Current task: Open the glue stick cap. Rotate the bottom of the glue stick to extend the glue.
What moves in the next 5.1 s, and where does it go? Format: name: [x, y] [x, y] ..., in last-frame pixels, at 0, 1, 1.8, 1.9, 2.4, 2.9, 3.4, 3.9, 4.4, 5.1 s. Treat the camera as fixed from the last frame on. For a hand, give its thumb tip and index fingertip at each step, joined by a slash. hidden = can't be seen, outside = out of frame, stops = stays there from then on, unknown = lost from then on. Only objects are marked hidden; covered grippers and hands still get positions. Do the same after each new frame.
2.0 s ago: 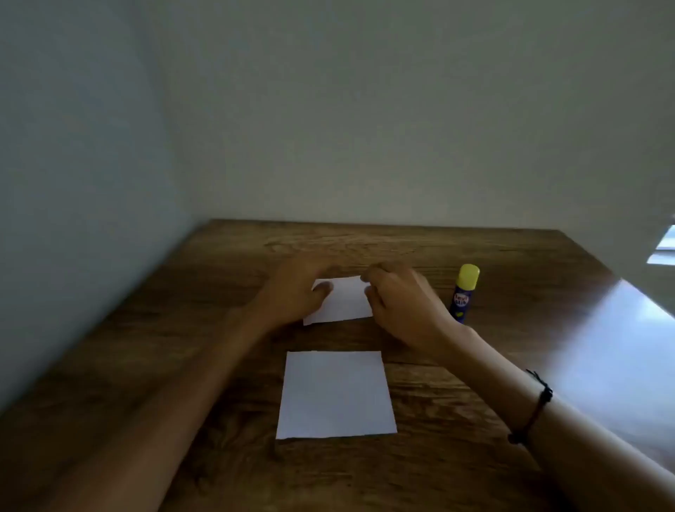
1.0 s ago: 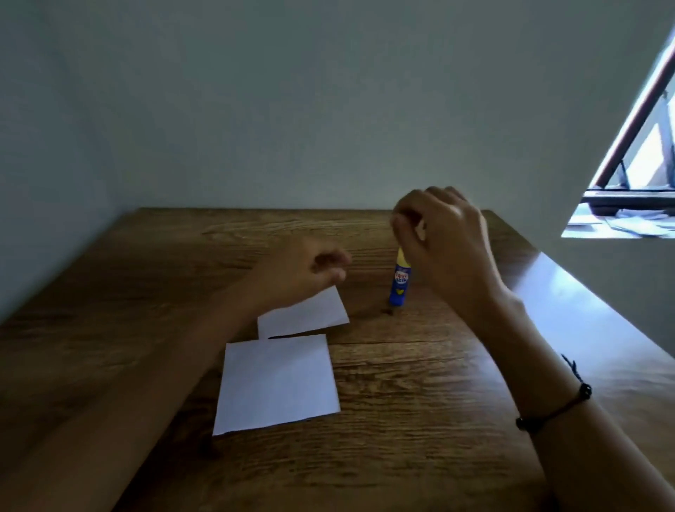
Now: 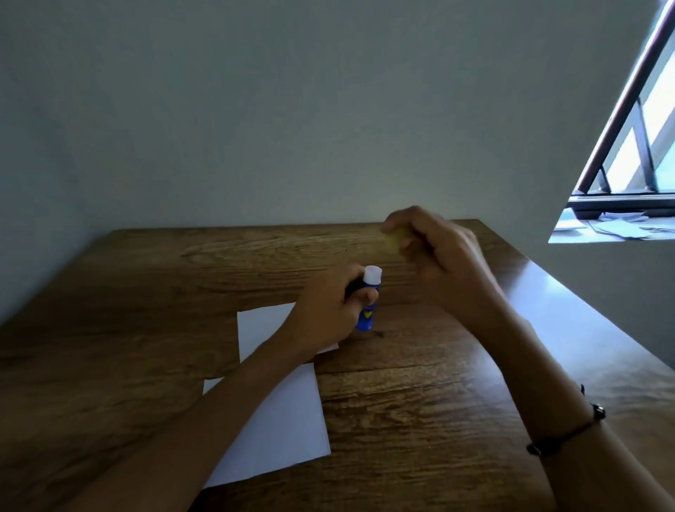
blue glue stick: [368, 299] [329, 259] [329, 257] stops
yellow glue stick cap: [399, 239] [414, 301] stops
left hand: [373, 283]/[374, 278] [328, 237]/[330, 239] [329, 238]/[329, 232] [331, 240]/[329, 235] [327, 238]/[329, 233] [327, 240]/[328, 232] [333, 245]/[337, 240] [339, 246]/[341, 239] [337, 245]/[340, 236] [332, 245]/[336, 235]
right hand: [409, 240]/[385, 230] [337, 289]/[338, 272] [338, 279]/[331, 269] [342, 277]/[332, 271] [354, 261]/[322, 285] [348, 262]/[322, 274] [344, 270]/[329, 273] [353, 262]/[330, 270] [349, 266]/[330, 261] [350, 263]/[329, 272]

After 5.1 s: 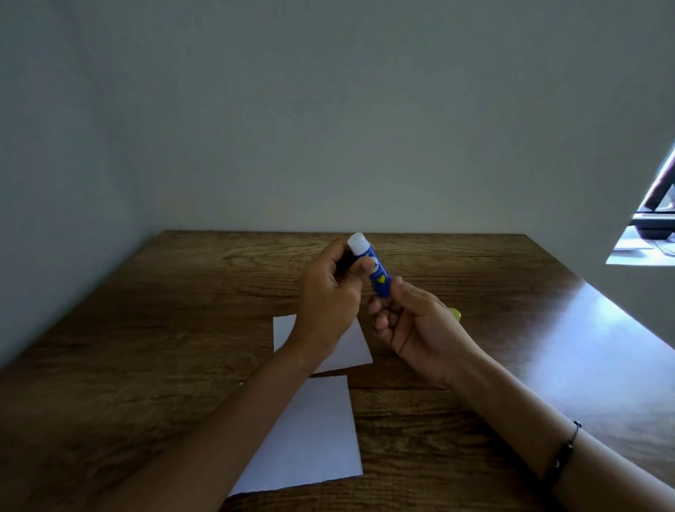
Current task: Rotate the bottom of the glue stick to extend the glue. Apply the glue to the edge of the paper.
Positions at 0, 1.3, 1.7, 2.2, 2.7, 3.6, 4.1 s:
blue glue stick: [371, 266] [421, 253] [360, 269] [363, 271] [358, 275] [362, 278] [368, 284]
white paper square: [322, 342] [322, 342] [318, 345] [333, 334] [332, 335] [333, 335] [330, 327]
left hand: [372, 256]/[377, 246] [362, 270]/[358, 262] [346, 330]/[347, 307] [358, 323]/[356, 300] [359, 331]/[355, 302] [362, 333]/[353, 304] [357, 321]/[335, 309]
right hand: [388, 275]/[366, 282] [422, 243]/[410, 248] [349, 273]/[354, 263] [354, 275]/[361, 260] [349, 281]/[355, 262] [351, 284]/[359, 266] [354, 290]/[363, 274]

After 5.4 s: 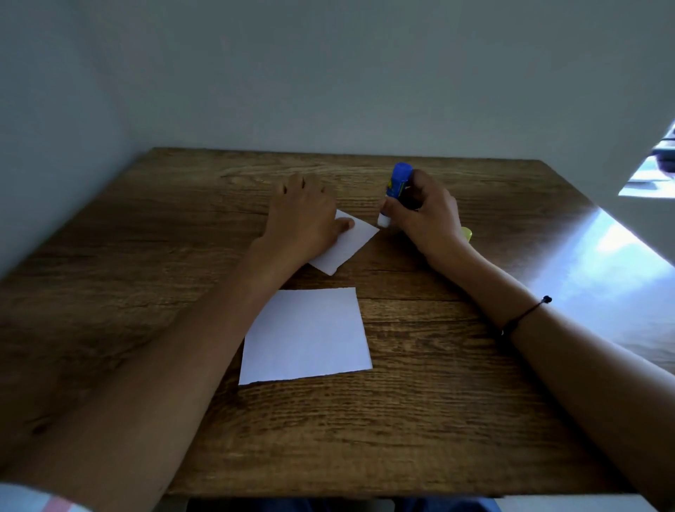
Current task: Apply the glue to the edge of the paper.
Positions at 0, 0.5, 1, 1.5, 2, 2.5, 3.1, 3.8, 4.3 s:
blue glue stick: [393, 194] [393, 188] [372, 187] [370, 188] [370, 194] [371, 199] [376, 206] [394, 199] [390, 190]
white paper square: [331, 240] [338, 247] [337, 246] [339, 247] [341, 243] [339, 237] [330, 233] [338, 239] [347, 244]
left hand: [352, 215]/[328, 195] [379, 241]/[363, 210] [366, 245]/[361, 218] [366, 247]/[362, 217] [368, 243]/[361, 215] [365, 232]/[342, 219] [356, 223]/[323, 215] [337, 248]/[366, 233] [379, 242]/[372, 214]
right hand: [381, 196]/[391, 184] [380, 190]/[391, 178] [363, 193]/[369, 171] [361, 196]/[367, 175] [362, 202]/[367, 182] [360, 206]/[366, 187] [365, 217]/[370, 198] [382, 203]/[388, 194] [379, 191]/[388, 180]

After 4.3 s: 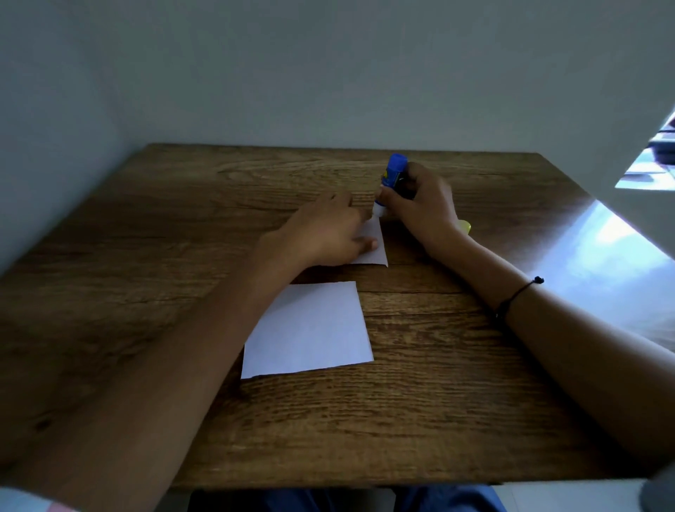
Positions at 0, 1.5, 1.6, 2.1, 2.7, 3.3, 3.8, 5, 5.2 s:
blue glue stick: [388, 185] [379, 194] [379, 197] [388, 207] [409, 207] [416, 199] [388, 187] [389, 202] [392, 206]
white paper square: [346, 240] [349, 235] [348, 234] [346, 232] [340, 240] [350, 247] [362, 254] stops
left hand: [378, 237]/[371, 210] [375, 234]/[358, 218] [374, 233]/[356, 218] [372, 231]/[349, 220] [377, 232]/[340, 213] [376, 246]/[371, 219] [386, 255]/[368, 220] stops
right hand: [378, 186]/[386, 175] [369, 202]/[375, 181] [368, 204]/[375, 184] [375, 216]/[384, 200] [393, 211]/[400, 197] [401, 200]/[409, 189] [378, 193]/[388, 176] [378, 208]/[389, 195] [378, 212]/[389, 197]

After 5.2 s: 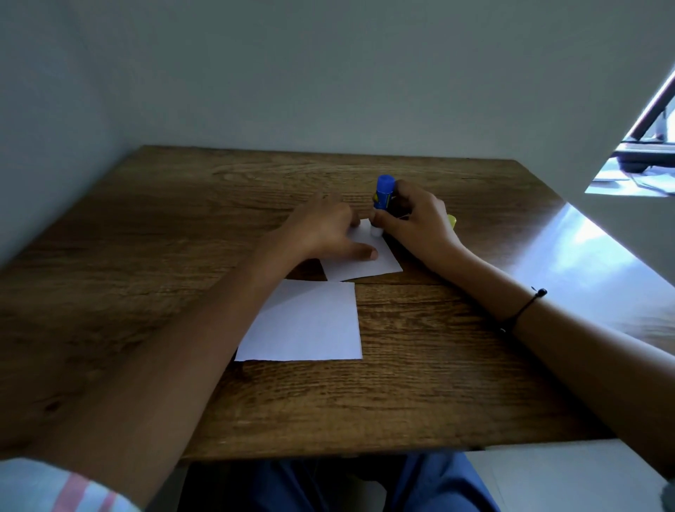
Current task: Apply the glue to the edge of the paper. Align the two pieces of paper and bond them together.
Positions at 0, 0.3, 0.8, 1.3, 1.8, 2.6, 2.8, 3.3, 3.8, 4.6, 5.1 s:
blue glue stick: [382, 205] [388, 213] [400, 229] [411, 239] [429, 226] [428, 222] [433, 225] [438, 214] [435, 226] stops
white paper square: [354, 250] [354, 251] [353, 253] [357, 254] [357, 254] [357, 253] [357, 252] [349, 268] stops
left hand: [378, 251]/[357, 222] [378, 250]/[358, 219] [376, 250]/[355, 228] [377, 247]/[357, 224] [387, 243]/[375, 203] [390, 237]/[344, 234] [379, 217]/[342, 231] [366, 214]/[350, 223] [372, 218]/[356, 222] [371, 219]/[373, 220] [265, 266]/[316, 241]
right hand: [369, 210]/[378, 197] [376, 218]/[384, 203] [387, 236]/[392, 216] [396, 246]/[402, 227] [412, 228]/[417, 219] [415, 219]/[442, 176] [437, 205]/[418, 203] [428, 211]/[426, 220] [424, 224]/[423, 229] [486, 210]/[475, 201] [301, 371]/[300, 319]

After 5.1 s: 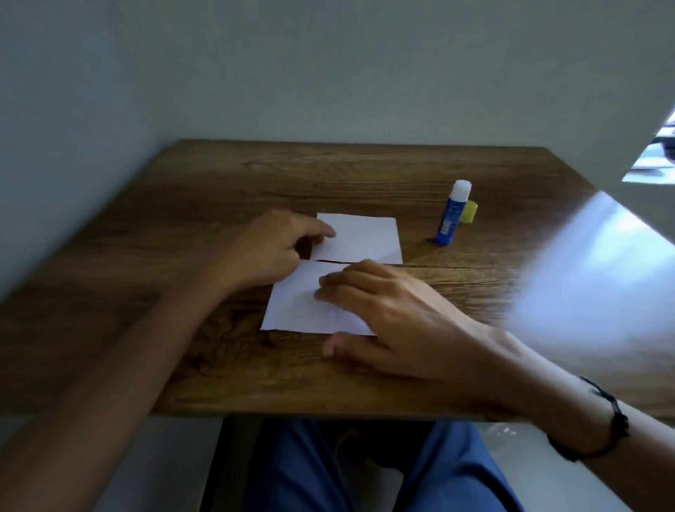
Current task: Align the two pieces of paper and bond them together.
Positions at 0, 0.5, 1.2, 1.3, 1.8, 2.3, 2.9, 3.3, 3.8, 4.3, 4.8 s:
white paper square: [327, 298] [359, 355] [386, 235] [368, 228] [359, 256] [356, 261] [355, 264] [358, 268] stops
left hand: [289, 247]/[338, 225] [304, 251]/[343, 242] [314, 219]/[331, 206] [299, 207]/[314, 200] [307, 235]/[311, 234] [308, 238]/[310, 236] [311, 235]/[314, 233] [317, 242]/[318, 243] [316, 243]/[318, 246] [333, 263]/[319, 250] [337, 279]/[314, 252]
right hand: [321, 339]/[321, 295] [346, 410]/[355, 370] [437, 221]/[433, 241] [410, 220]/[408, 239] [392, 248]/[390, 271] [379, 246]/[381, 272] [366, 250]/[374, 274] [362, 262]/[374, 278] [361, 265]/[362, 275] [359, 281]/[356, 281] [350, 282]/[354, 269]

